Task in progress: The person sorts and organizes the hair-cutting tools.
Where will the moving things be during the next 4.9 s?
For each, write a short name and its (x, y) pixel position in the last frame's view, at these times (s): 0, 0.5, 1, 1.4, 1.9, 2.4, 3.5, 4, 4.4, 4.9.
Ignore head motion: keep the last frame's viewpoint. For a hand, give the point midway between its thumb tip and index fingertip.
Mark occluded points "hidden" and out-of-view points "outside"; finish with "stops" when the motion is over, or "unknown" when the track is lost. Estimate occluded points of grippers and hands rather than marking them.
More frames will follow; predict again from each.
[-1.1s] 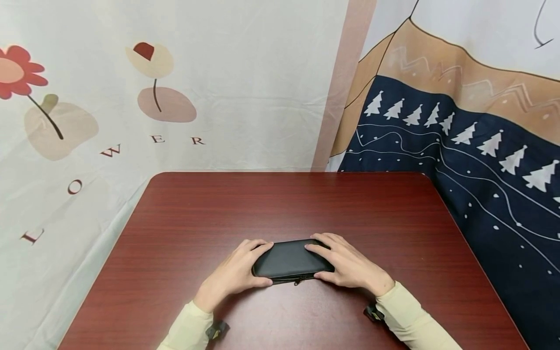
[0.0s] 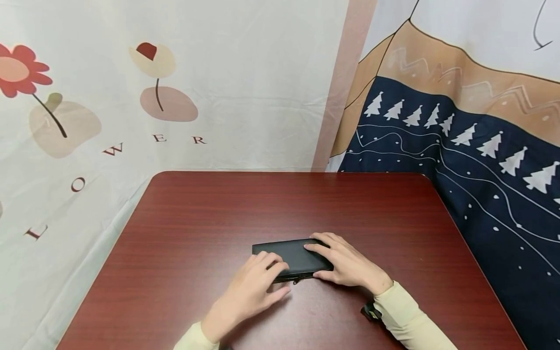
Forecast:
left hand: (280, 281) (288, 290) (286, 286) (287, 280) (284, 279) (285, 279) (260, 284) (247, 286) (242, 286) (240, 284)

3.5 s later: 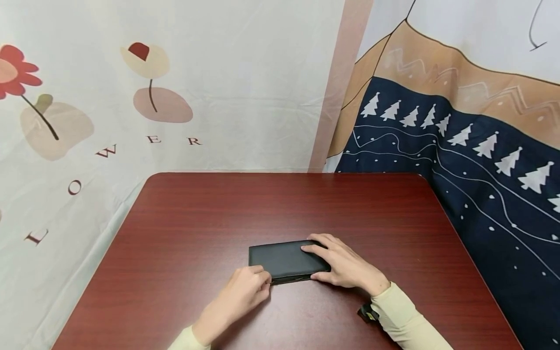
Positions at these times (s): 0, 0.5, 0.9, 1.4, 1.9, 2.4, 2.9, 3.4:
left hand: (257, 287) (243, 290) (239, 289) (237, 287) (233, 278) (233, 267) (232, 259) (231, 258)

